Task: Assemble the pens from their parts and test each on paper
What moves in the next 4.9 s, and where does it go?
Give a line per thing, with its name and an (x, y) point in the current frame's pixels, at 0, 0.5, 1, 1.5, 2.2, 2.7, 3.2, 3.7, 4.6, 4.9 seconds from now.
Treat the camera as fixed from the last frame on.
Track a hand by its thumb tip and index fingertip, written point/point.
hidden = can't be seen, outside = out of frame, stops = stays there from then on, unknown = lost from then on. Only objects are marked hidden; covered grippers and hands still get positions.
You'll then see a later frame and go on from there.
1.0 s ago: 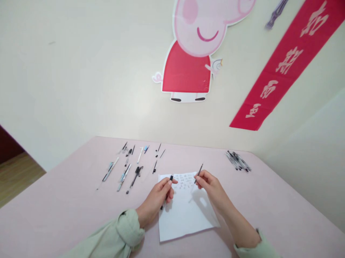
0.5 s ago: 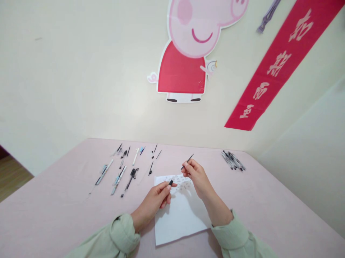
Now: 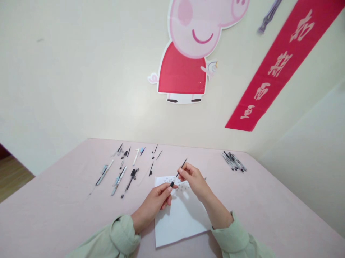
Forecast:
black ink refill: (181, 169) (173, 179) hidden hidden hidden hidden hidden hidden hidden hidden
small silver pen tip cone: (205, 178) (205, 178) (205, 178) (205, 178) (189, 177) (176, 176) (177, 177) (176, 184) hidden hidden
left hand: (174, 186)/(177, 190) (172, 185)/(176, 188) (173, 186)/(176, 190) (172, 184)/(176, 191) (170, 183)/(174, 193) (171, 183)/(175, 193) (173, 185)/(176, 195) (174, 187)/(177, 198) stops
right hand: (177, 171)/(180, 175) (176, 174)/(174, 174) (172, 176)/(173, 180) (209, 178)/(207, 176) (205, 173)/(203, 173) (176, 176)/(176, 174) (177, 180)/(175, 179) (177, 185)/(176, 185) (173, 183)/(182, 190) (174, 184)/(182, 191)

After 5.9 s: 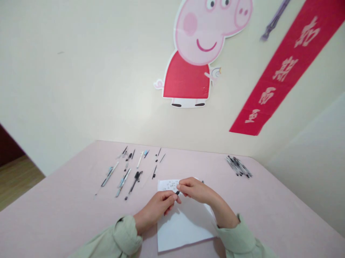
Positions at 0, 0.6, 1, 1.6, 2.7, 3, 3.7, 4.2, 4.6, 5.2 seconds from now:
clear pen barrel with black grip: (172, 200) (167, 203) (169, 200) (169, 202) (177, 202) (176, 203) (176, 203) (189, 185) (197, 185) (189, 188)
small silver pen tip cone: hidden (178, 185) (177, 185) (177, 181) (169, 181) (170, 181) (170, 181) (178, 175) (182, 182) (175, 191)
clear pen cap with black clip: (203, 182) (203, 182) (203, 182) (203, 182) (186, 186) (184, 187) (179, 191) (174, 194) (169, 188) (166, 192)
left hand: (180, 195)/(180, 205) (177, 190)/(179, 199) (178, 191)/(178, 201) (178, 190)/(179, 195) (177, 190)/(181, 195) (176, 190)/(183, 195) (176, 188)/(180, 198) (175, 189)/(179, 192) (172, 188)/(174, 185) (176, 191)/(173, 192)
right hand: (177, 188)/(186, 196) (178, 180)/(179, 187) (175, 185)/(180, 187) (211, 183)/(210, 184) (187, 190)/(185, 187) (177, 198)/(175, 182) (174, 204)/(172, 184) (190, 184)/(184, 178) (197, 178)/(192, 182) (190, 182)/(186, 189)

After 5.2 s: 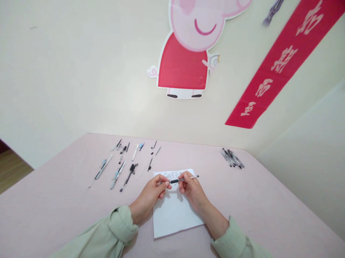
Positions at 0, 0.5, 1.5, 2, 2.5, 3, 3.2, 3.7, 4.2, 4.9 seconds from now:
clear pen barrel with black grip: (184, 179) (185, 174) (179, 177) (179, 178) (191, 176) (191, 174) (192, 180) (189, 186) stops
small silver pen tip cone: (169, 182) (173, 171) (165, 174) (164, 176) (177, 172) (177, 168) (178, 179) (175, 187) stops
clear pen cap with black clip: (160, 183) (163, 189) (167, 194) (167, 195) (159, 186) hidden hidden hidden hidden hidden
left hand: (170, 182)/(168, 183) (173, 188)/(173, 188) (174, 192)/(176, 194) (174, 194)/(177, 196) (169, 182)/(167, 186) (164, 196)/(168, 195) (167, 209)/(174, 204) (166, 210)/(174, 200) stops
right hand: (185, 173)/(181, 180) (187, 172)/(183, 171) (182, 175)/(177, 175) (182, 175)/(176, 175) (191, 170)/(187, 172) (192, 169)/(184, 169) (182, 175)/(181, 178) (178, 185)/(179, 189) stops

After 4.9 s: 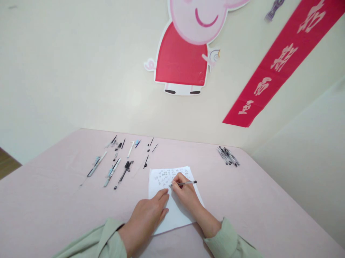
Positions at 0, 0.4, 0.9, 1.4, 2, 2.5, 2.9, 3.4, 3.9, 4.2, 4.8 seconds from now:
small silver pen tip cone: (170, 186) (170, 186) (170, 186) (171, 185) (170, 185) (173, 186) (174, 180) (173, 179) (172, 174) (168, 175) hidden
clear pen cap with black clip: hidden hidden hidden hidden hidden hidden (162, 197) (160, 192) (159, 187) (157, 176) (160, 178)
left hand: (162, 208)/(168, 197) (162, 208)/(168, 198) (162, 208)/(168, 198) (162, 208)/(169, 198) (162, 208)/(169, 198) (162, 208)/(168, 199) (162, 199)/(168, 194) (157, 206)/(159, 199) (158, 189)/(164, 187) (155, 174)/(154, 174) (159, 176)/(159, 176)
right hand: (175, 183)/(176, 187) (175, 185)/(176, 187) (175, 184)/(176, 187) (175, 183)/(176, 187) (176, 184)/(176, 187) (177, 181)/(178, 186) (178, 177)/(177, 182) (177, 177)/(174, 179) (177, 176)/(174, 173) (174, 181)/(173, 178) (170, 184)/(169, 183)

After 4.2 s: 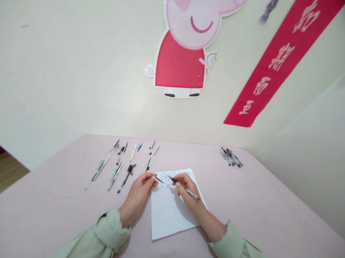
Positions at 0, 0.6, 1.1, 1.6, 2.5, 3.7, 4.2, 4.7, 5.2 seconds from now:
clear pen barrel with black grip: (186, 189) (182, 190) (183, 185) (182, 187) (198, 163) (227, 159) (229, 159) (228, 160) hidden
clear pen cap with black clip: (159, 179) (162, 181) (165, 187) (163, 188) (188, 158) (220, 151) (220, 151) (219, 152) hidden
left hand: (157, 177)/(156, 176) (161, 179)/(161, 179) (168, 187)/(169, 188) (169, 187)/(169, 191) (165, 180)/(160, 174) (165, 182)/(166, 184) (166, 182)/(167, 185) (171, 193)/(171, 195) (171, 197)/(172, 200)
right hand: (176, 184)/(175, 180) (172, 186)/(172, 185) (176, 181)/(178, 186) (173, 183)/(176, 188) (207, 170)/(204, 169) (226, 165)/(224, 164) (225, 164)/(225, 164) (227, 165)/(226, 162) (172, 174)/(167, 173)

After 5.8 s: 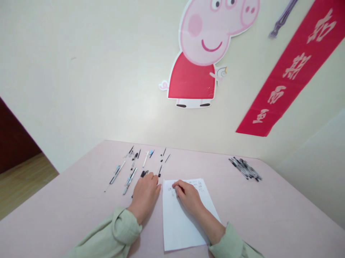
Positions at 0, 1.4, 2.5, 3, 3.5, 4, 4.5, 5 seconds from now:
black ink refill: (160, 171) (178, 178) (178, 178) (177, 179) (177, 179) (181, 179) stops
left hand: (158, 185)/(157, 186) (171, 195)/(171, 199) (173, 199)/(174, 197) (174, 201)/(175, 197) (175, 200)/(175, 197) (178, 202)/(176, 198) (160, 176)/(159, 174) (164, 176)/(166, 177)
right hand: (178, 187)/(172, 188) (175, 186)/(176, 192) (176, 185)/(178, 191) (175, 186)/(177, 191) (175, 185)/(177, 191) (178, 179)/(177, 186) stops

